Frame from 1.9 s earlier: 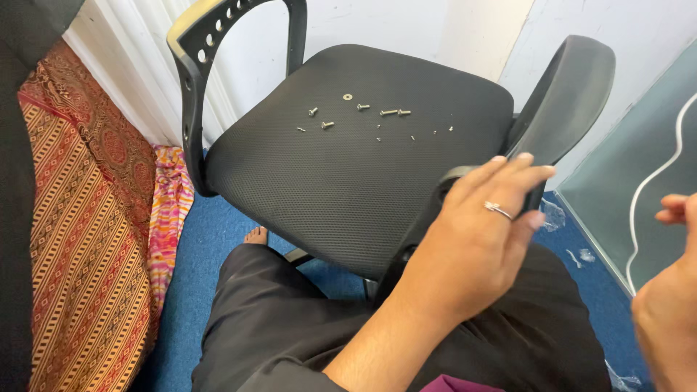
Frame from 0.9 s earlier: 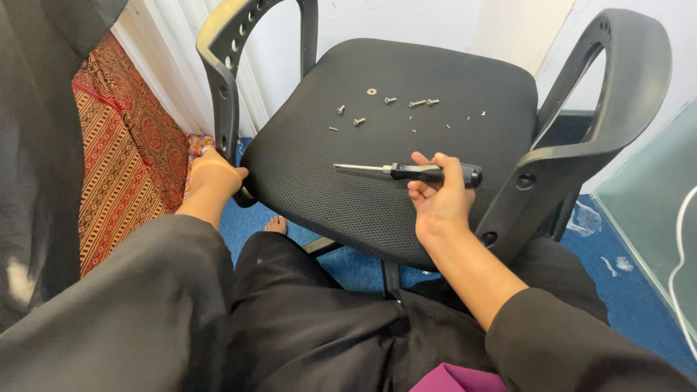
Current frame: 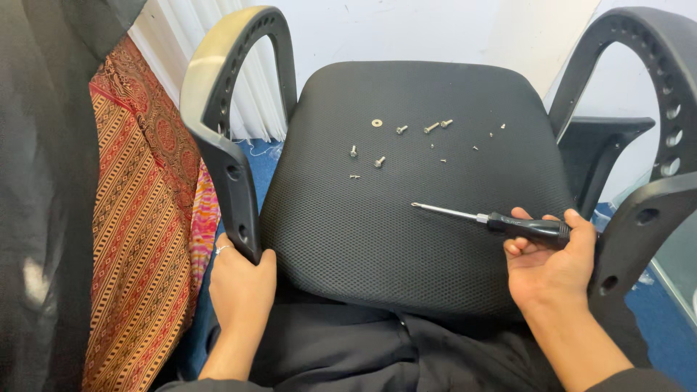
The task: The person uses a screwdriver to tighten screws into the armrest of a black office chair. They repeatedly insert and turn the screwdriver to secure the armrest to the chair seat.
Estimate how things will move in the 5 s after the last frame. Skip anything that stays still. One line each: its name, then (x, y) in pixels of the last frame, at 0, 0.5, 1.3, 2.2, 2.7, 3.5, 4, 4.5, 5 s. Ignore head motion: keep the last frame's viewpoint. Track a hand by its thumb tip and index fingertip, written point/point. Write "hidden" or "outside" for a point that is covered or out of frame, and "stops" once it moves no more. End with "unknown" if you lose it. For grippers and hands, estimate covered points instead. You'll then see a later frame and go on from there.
black office chair: (416, 183) (435, 188) stops
black-handled screwdriver: (499, 222) (382, 204) (331, 199) (335, 201) stops
left hand: (266, 251)/(222, 238) (279, 248)/(249, 231) (322, 194)/(338, 207) (329, 195)/(341, 206) (326, 196)/(340, 205) (319, 192)/(340, 208) (314, 194)/(337, 205) (316, 198)/(338, 207) (318, 200)/(340, 205)
right hand: (568, 212)/(545, 219) (424, 179)/(425, 179) (366, 185)/(369, 177) (369, 186)/(372, 181) (367, 192)/(368, 181) (366, 205)/(369, 172) (372, 195)/(378, 184) (373, 202)/(373, 180) (373, 192)/(386, 187)

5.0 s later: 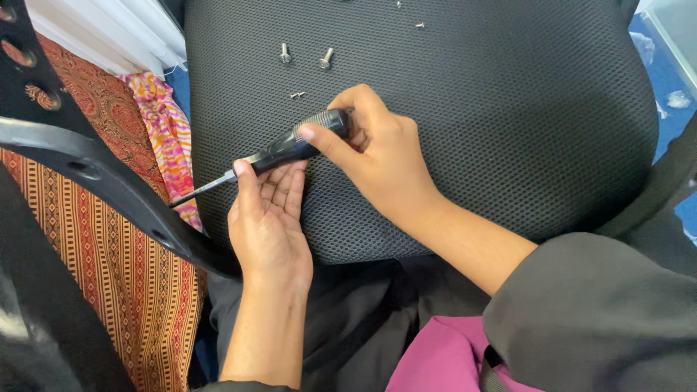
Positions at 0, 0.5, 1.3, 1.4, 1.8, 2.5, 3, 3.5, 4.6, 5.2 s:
black-handled screwdriver: (264, 159) (262, 162) (262, 167) (262, 167) (259, 164) (262, 162) (261, 172) (260, 172) (254, 170) (252, 168)
left hand: (235, 167)/(275, 158) (226, 166)/(269, 159) (239, 160)/(285, 168) (238, 158)/(284, 166) (237, 161)/(268, 160) (241, 166)/(266, 151) (247, 164)/(270, 154) (256, 155)/(277, 153) (247, 149)/(281, 153) (245, 153)/(279, 150)
right hand: (311, 129)/(332, 109) (312, 154)/(307, 108) (318, 154)/(303, 120) (318, 155)/(301, 120) (317, 144)/(315, 110) (327, 128)/(321, 107) (326, 120)/(327, 120) (322, 130)/(321, 113) (322, 135)/(325, 116) (323, 128)/(328, 121)

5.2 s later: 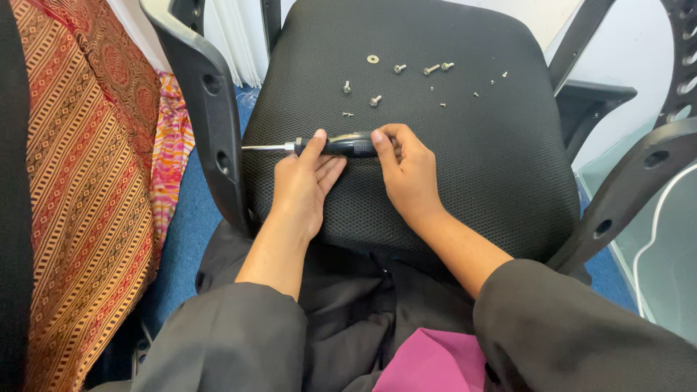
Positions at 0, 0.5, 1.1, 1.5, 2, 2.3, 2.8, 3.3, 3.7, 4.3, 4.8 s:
black-handled screwdriver: (314, 146) (314, 144) (312, 143) (318, 140) (320, 143) (318, 145) (325, 144) stops
left hand: (317, 132)/(332, 144) (316, 137)/(332, 141) (309, 134)/(329, 141) (308, 132)/(329, 142) (308, 132)/(328, 141) (305, 129)/(332, 145) (303, 135)/(324, 144) (304, 136)/(323, 143) (302, 135)/(324, 143) (306, 141)/(319, 139) (309, 140)/(322, 137)
right hand: (375, 135)/(376, 135) (380, 130)/(380, 133) (376, 129)/(379, 127) (373, 148)/(376, 125) (369, 138)/(378, 128) (365, 148)/(375, 123) (370, 143)/(377, 129) (368, 143)/(381, 122) (371, 146)/(382, 131) (372, 146)/(380, 126) (365, 152)/(370, 129)

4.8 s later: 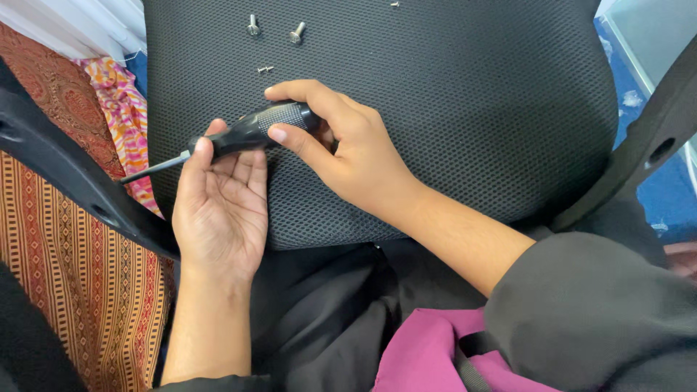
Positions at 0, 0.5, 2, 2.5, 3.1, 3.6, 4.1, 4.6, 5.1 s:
black-handled screwdriver: (221, 144) (219, 143) (222, 141) (226, 160) (222, 160) (217, 156) (209, 155) (207, 161) (210, 166)
left hand: (195, 143)/(216, 128) (203, 128)/(232, 132) (145, 195)/(113, 191) (144, 193)/(110, 189) (139, 191)/(107, 189) (140, 193)/(104, 192) (136, 195)/(102, 198) (140, 199)/(92, 194) (146, 196)/(83, 195)
right hand: (275, 137)/(274, 96) (282, 135)/(276, 92) (279, 127)/(276, 92) (263, 171)/(251, 128) (256, 169)/(240, 127) (256, 167)/(248, 131) (260, 165)/(242, 124) (269, 171)/(235, 128) (266, 167)/(244, 136)

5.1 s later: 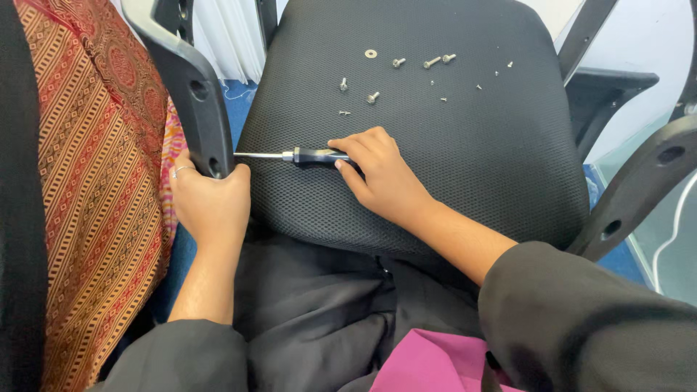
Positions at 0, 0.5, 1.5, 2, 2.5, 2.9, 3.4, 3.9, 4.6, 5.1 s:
left hand: (237, 167)/(195, 152) (233, 164)/(191, 151) (232, 163)/(189, 152) (231, 163)/(193, 154) (233, 163)/(190, 151) (236, 162)/(187, 150) (238, 159)/(207, 156) (238, 163)/(198, 156) (275, 166)/(272, 166) (249, 157)/(255, 150)
right hand: (336, 169)/(331, 144) (338, 165)/(335, 137) (333, 179)/(326, 151) (332, 179)/(329, 151) (332, 181)/(328, 158) (331, 186)/(324, 157) (332, 186)/(327, 156) (334, 182)/(330, 156) (333, 174)/(328, 149) (342, 170)/(331, 151)

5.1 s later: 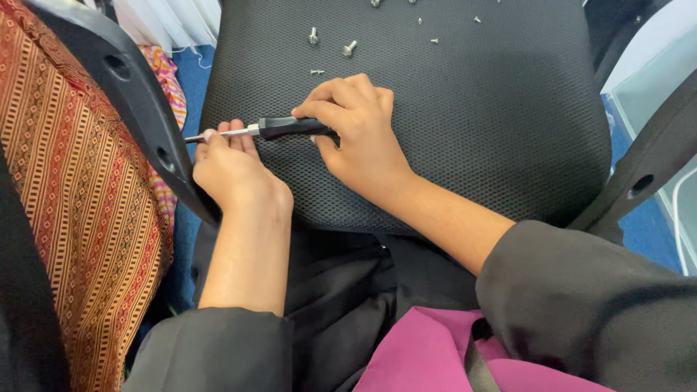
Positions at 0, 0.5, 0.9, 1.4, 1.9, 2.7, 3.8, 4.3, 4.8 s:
black-handled screwdriver: (270, 128) (287, 116) (323, 83) (329, 93) (329, 93) (329, 93) (264, 134) (264, 136) (271, 133)
left hand: (206, 134)/(215, 124) (195, 136)/(213, 125) (179, 148)/(193, 175) (202, 148)/(154, 136) (198, 148)/(153, 137) (194, 155)/(142, 139) (186, 154)/(146, 138) (197, 151)/(121, 133) (204, 166)/(164, 138)
right hand: (316, 138)/(298, 117) (335, 130)/(318, 109) (341, 109)/(340, 82) (194, 130)/(192, 130) (194, 143)/(194, 135) (330, 60)/(340, 57) (302, 151)/(301, 122) (299, 134)/(293, 124) (304, 124)/(298, 122)

